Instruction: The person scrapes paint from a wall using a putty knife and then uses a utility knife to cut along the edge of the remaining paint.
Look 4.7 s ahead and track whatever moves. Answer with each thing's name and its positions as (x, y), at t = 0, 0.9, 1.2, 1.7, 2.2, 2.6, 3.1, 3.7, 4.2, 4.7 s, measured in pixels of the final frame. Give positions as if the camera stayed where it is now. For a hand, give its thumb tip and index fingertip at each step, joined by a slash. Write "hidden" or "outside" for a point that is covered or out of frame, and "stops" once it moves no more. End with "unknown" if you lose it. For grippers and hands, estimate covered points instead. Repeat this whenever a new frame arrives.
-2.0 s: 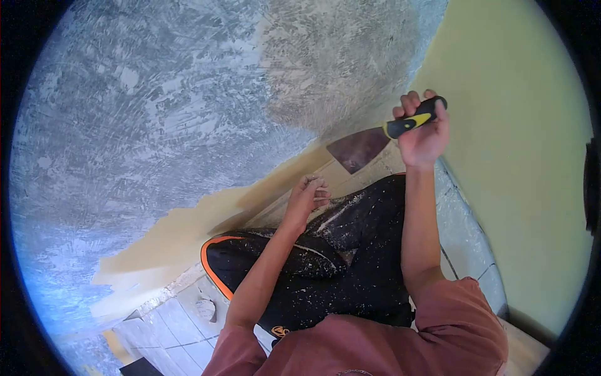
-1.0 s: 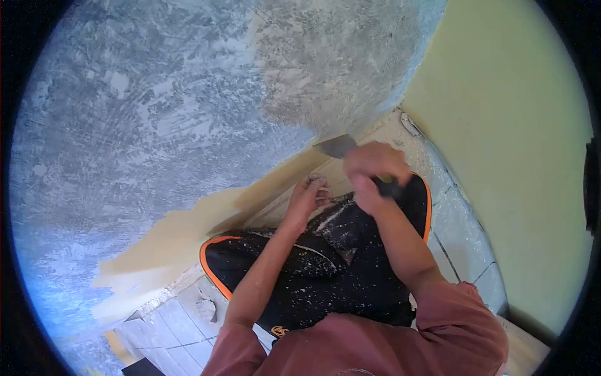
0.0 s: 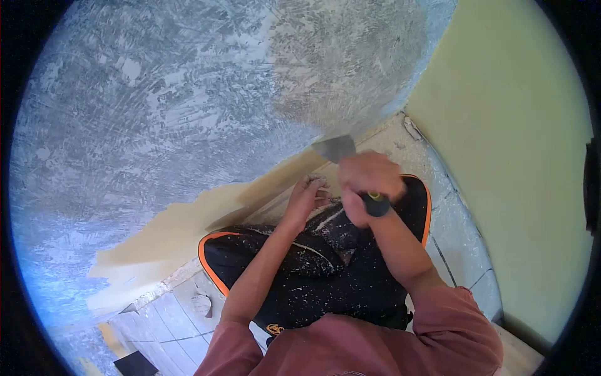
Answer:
putty knife with black and yellow handle: (347, 159) (351, 165) (367, 170) (362, 163) (357, 163) (354, 158) (359, 161) (350, 157) (356, 158) (358, 156)
right hand: (350, 191)/(359, 192) (346, 201)/(353, 196) (374, 219)/(378, 208) (365, 201)/(374, 196) (360, 202)/(368, 200) (363, 192)/(370, 188) (357, 186)/(363, 189) (350, 185)/(357, 187) (364, 193)/(371, 191) (358, 187)/(367, 189)

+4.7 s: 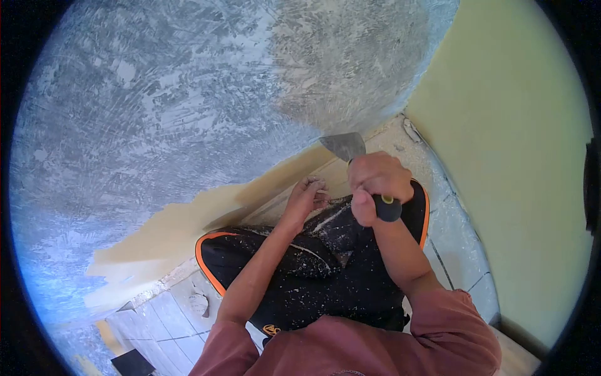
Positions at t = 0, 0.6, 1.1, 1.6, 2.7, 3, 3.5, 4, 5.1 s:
putty knife with black and yellow handle: (355, 160) (355, 158) (347, 159) (352, 160) (356, 162) (362, 162) (383, 143) hidden (227, 212)
left hand: (319, 181)/(322, 181) (321, 181)/(323, 182) (320, 180)/(322, 181) (320, 180)/(321, 182) (320, 181)/(322, 181) (318, 181)/(321, 181) (323, 189)/(319, 181) (342, 230)/(334, 210) (287, 226)/(274, 225)
right hand: (355, 191)/(363, 192) (361, 186)/(368, 185) (347, 182)/(351, 181) (353, 190)/(356, 193) (346, 190)/(354, 193) (353, 186)/(362, 190) (453, 113)/(421, 121) (310, 256)/(313, 251) (231, 294)/(257, 285)

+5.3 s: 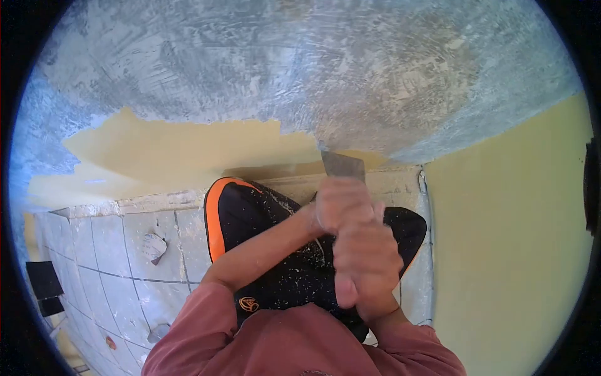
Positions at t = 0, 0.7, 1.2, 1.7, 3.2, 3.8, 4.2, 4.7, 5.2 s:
left hand: (369, 211)/(357, 206) (357, 205)/(356, 200) (365, 201)/(356, 198) (367, 195)/(355, 196) (372, 219)/(359, 217) (363, 209)/(354, 203) (366, 211)/(356, 205) (367, 214)/(356, 206) (360, 205)/(349, 199)
right hand: (345, 250)/(348, 253) (348, 243)/(354, 244) (346, 247)/(348, 248) (346, 239)/(347, 242) (341, 235)/(343, 236) (336, 244)/(341, 249) (341, 251)/(346, 258) (334, 257)/(345, 254) (340, 238)/(346, 244)

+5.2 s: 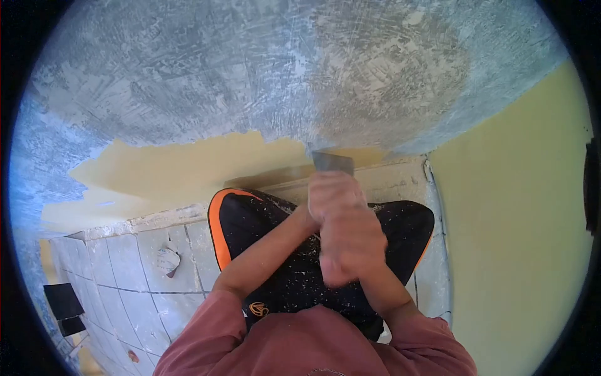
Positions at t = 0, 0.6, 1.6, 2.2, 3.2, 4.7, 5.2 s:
putty knife with black and yellow handle: (335, 170) (337, 173) (366, 217) (394, 200) (354, 192) (419, 164) (411, 169)
left hand: (355, 203)/(343, 199) (363, 212)/(348, 206) (357, 221)/(373, 215) (373, 199)/(370, 167) (359, 180)/(357, 191) (358, 176)/(359, 183) (351, 168)/(357, 177)
right hand: (328, 240)/(336, 245) (321, 246)/(328, 247) (372, 237)/(374, 224) (392, 213)/(390, 198) (351, 206)/(359, 191) (427, 207)/(422, 194) (413, 206)/(410, 197)

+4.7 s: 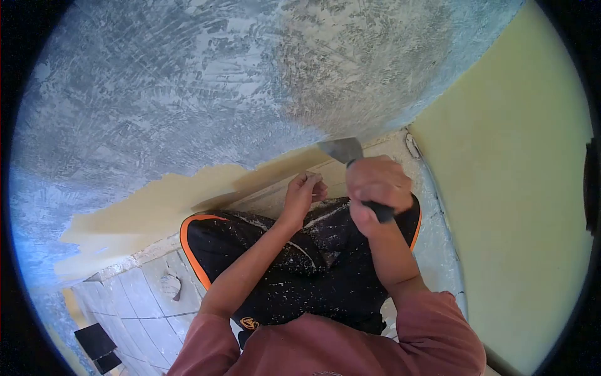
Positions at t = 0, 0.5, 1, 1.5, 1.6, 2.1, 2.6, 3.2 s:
left hand: (318, 175)/(321, 181) (306, 168)/(318, 175) (358, 150)/(375, 153) (362, 159)/(370, 153) (363, 160)/(374, 151) (361, 162)/(371, 155) (359, 162)/(372, 161) (360, 162)/(371, 165)
right hand: (367, 221)/(367, 200) (350, 221)/(350, 206) (414, 199)/(386, 194) (372, 231)/(365, 219) (371, 237)/(366, 226) (363, 225)/(360, 222) (361, 223)/(364, 227) (357, 229)/(359, 228)

